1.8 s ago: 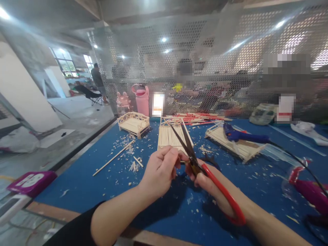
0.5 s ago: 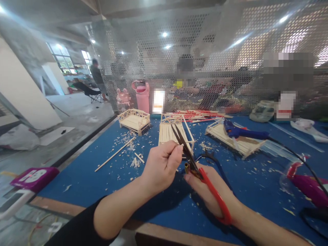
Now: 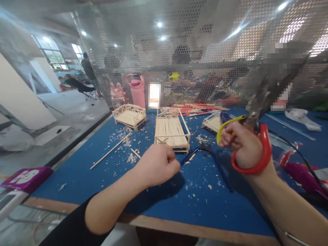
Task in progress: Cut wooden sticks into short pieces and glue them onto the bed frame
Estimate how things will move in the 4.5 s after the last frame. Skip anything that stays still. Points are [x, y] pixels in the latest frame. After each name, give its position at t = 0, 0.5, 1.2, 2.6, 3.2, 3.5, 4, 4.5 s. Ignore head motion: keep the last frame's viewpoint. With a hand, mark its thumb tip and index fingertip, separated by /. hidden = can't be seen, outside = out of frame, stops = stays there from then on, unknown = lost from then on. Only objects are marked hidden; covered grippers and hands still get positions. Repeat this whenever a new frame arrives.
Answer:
scissors with red and yellow handles: [251, 122] [245, 123] [237, 126] [194, 151] [193, 155] [192, 155] [212, 143] [206, 143]
short wooden stick piece: hidden hidden hidden [178, 152] [173, 153] [174, 153] [168, 145] [187, 159]
left hand: [173, 161]/[169, 172] [191, 161]/[185, 161] [195, 155]/[195, 158] [183, 147]/[179, 151] [175, 151]/[175, 165] [175, 151]/[176, 161] [181, 144]/[174, 147] [190, 159]/[186, 162]

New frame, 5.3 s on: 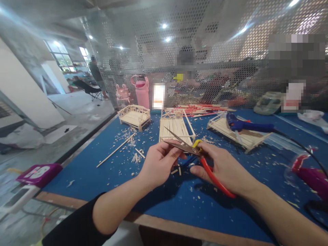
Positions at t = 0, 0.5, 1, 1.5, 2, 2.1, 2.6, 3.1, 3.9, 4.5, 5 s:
scissors with red and yellow handles: [196, 152] [197, 153] [199, 152] [224, 142] [219, 146] [218, 146] [211, 144] [216, 138] [203, 147] [198, 154] [210, 143]
short wooden stick piece: [180, 151] [181, 151] [183, 148] [189, 176] stops
short wooden stick piece: hidden hidden hidden hidden [138, 156] [133, 150] [160, 156] [177, 164] hidden hidden [153, 169]
left hand: [187, 146]/[183, 148] [185, 149]/[186, 151] [183, 149]/[188, 153] [183, 174]/[183, 172] [135, 157]/[134, 161] [132, 154]/[132, 158] [161, 155]/[161, 156] [176, 162]/[174, 164] [194, 178]/[189, 165] [172, 171]/[171, 181] [133, 145]/[137, 144]
right hand: [186, 167]/[199, 161] [191, 164]/[198, 161] [203, 161]/[206, 162] [213, 148]/[216, 149] [207, 152]/[214, 154] [207, 152]/[213, 155] [197, 155]/[202, 158] [193, 155]/[201, 153] [187, 165]/[192, 166] [185, 172]/[189, 170] [190, 158]/[195, 157]

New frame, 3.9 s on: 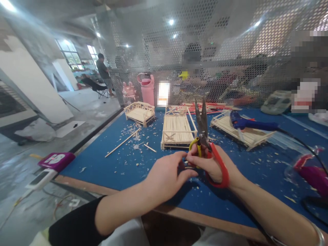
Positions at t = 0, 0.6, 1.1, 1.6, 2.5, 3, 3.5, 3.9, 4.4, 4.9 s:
scissors with red and yellow handles: [203, 141] [198, 147] [210, 137] [210, 136] [217, 134] [208, 139] [207, 143] [195, 155] [242, 122] [240, 154]
left hand: [193, 169]/[189, 158] [173, 162]/[172, 172] [138, 139]/[141, 138] unknown
right hand: [187, 157]/[192, 158] [185, 163]/[189, 161] [190, 150]/[195, 150] [190, 148]/[197, 149] [195, 146]/[201, 144] [189, 151]/[196, 151] [195, 161]/[200, 159] [200, 170]/[201, 168] [221, 126]/[229, 135] [228, 160]/[249, 169]

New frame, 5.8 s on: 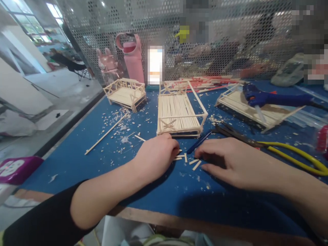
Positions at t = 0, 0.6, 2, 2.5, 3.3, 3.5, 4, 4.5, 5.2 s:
short wooden stick piece: hidden [183, 158] [185, 155] [184, 156] [185, 139] hidden hidden hidden hidden
left hand: [176, 149]/[175, 153] [178, 154]/[179, 156] [174, 155]/[182, 155] [181, 154]/[178, 156] [147, 96]/[146, 93] [160, 113]/[159, 104] [166, 138]/[163, 107] [163, 136]/[161, 105] [153, 112]/[150, 97]
right hand: [203, 161]/[197, 162] [198, 148]/[188, 148] [195, 152]/[185, 154] [190, 154]/[182, 156] [193, 141]/[177, 142] [194, 143]/[178, 145] [186, 149]/[181, 155] [188, 177]/[183, 174] [184, 151]/[182, 153]

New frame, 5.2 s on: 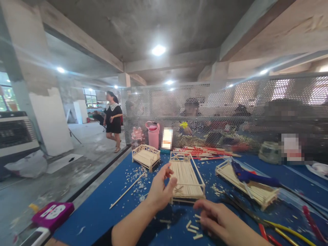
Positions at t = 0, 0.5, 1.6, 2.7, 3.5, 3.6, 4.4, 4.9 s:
short wooden stick piece: hidden hidden [198, 198] [195, 195] [193, 192] [194, 193] [209, 193] [216, 216]
left hand: [175, 178]/[173, 166] [177, 184]/[179, 167] [195, 197]/[196, 204] [187, 200]/[180, 167] [195, 196]/[182, 169] [195, 196]/[182, 169] [173, 179]/[168, 161] [176, 178]/[176, 170]
right hand: [199, 217]/[197, 220] [204, 200]/[198, 198] [200, 197]/[200, 203] [195, 192]/[195, 197] [195, 192]/[192, 194] [196, 193]/[193, 194] [208, 196]/[208, 200] [210, 226]/[204, 227]

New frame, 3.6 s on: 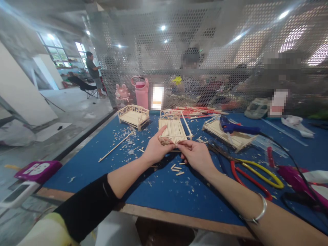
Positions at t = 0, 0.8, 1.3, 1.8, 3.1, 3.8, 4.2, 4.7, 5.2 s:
short wooden stick piece: [176, 144] [190, 141] [193, 158] [195, 176] stops
short wooden stick piece: hidden [183, 164] [182, 165] hidden [175, 144] [170, 142] stops
left hand: [177, 146]/[167, 126] [156, 133]/[150, 116] [159, 132]/[159, 125] [166, 151]/[159, 121] [176, 147]/[165, 125] stops
right hand: [177, 144]/[175, 145] [189, 144]/[188, 148] [187, 166]/[182, 167] [188, 147]/[185, 149] [177, 143]/[175, 147] [228, 121]/[225, 123] [228, 132]/[230, 127] [229, 128]/[228, 119] [175, 143]/[173, 146]

